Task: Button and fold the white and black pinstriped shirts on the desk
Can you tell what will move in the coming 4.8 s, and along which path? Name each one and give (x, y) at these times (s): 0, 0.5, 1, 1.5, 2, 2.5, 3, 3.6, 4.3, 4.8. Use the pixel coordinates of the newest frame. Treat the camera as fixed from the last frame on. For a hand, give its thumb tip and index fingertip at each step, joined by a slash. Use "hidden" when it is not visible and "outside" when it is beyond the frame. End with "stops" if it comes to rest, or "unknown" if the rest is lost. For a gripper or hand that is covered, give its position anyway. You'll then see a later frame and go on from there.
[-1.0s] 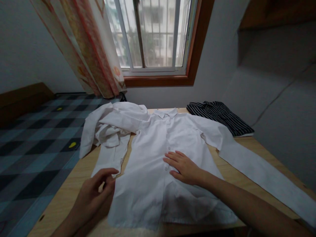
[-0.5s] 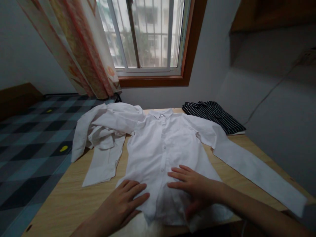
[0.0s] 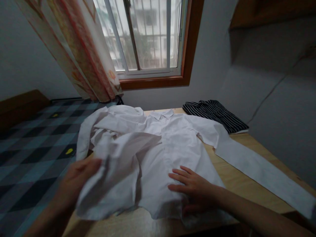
right hand: (184, 213)/(168, 189) (181, 199)/(179, 198) (181, 152)/(179, 141) (180, 145)/(180, 138) (172, 144)/(173, 141) (162, 145)/(165, 143) (171, 139)/(172, 142) (167, 145)/(167, 143) (169, 143)/(169, 143) (171, 141)/(169, 145)

